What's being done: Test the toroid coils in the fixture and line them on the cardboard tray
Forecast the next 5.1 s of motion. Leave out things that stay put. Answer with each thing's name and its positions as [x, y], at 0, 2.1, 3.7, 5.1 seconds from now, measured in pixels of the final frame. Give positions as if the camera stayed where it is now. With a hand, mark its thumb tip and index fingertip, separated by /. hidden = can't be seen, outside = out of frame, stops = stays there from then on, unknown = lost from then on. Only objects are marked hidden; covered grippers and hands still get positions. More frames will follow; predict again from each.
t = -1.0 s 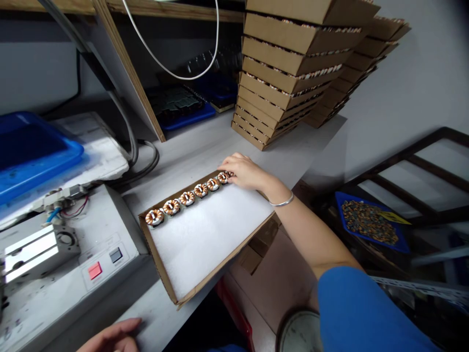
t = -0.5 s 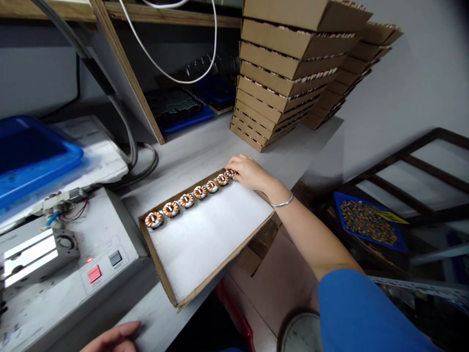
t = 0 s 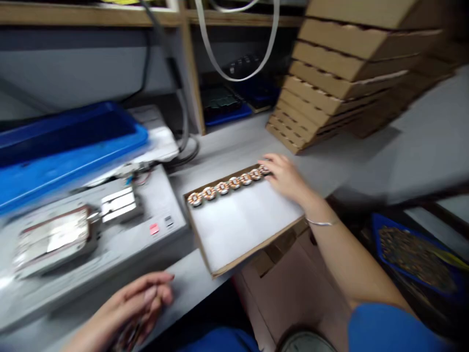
copper-wound toroid coil: hidden outside [194, 220] hidden
copper-wound toroid coil: hidden outside [83, 331] outside
right hand: [267, 175]/[256, 162] [4, 251]/outside [203, 223]/[192, 217] [15, 251]/outside

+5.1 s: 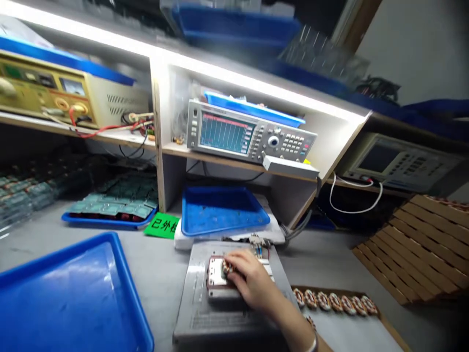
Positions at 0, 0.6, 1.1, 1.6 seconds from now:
copper-wound toroid coil: [228, 268] [228, 266] [243, 270] [331, 319]
right hand: [232, 272]/[222, 259] [232, 273]/[222, 260] [246, 277]/[242, 263] [334, 329]/[324, 309]

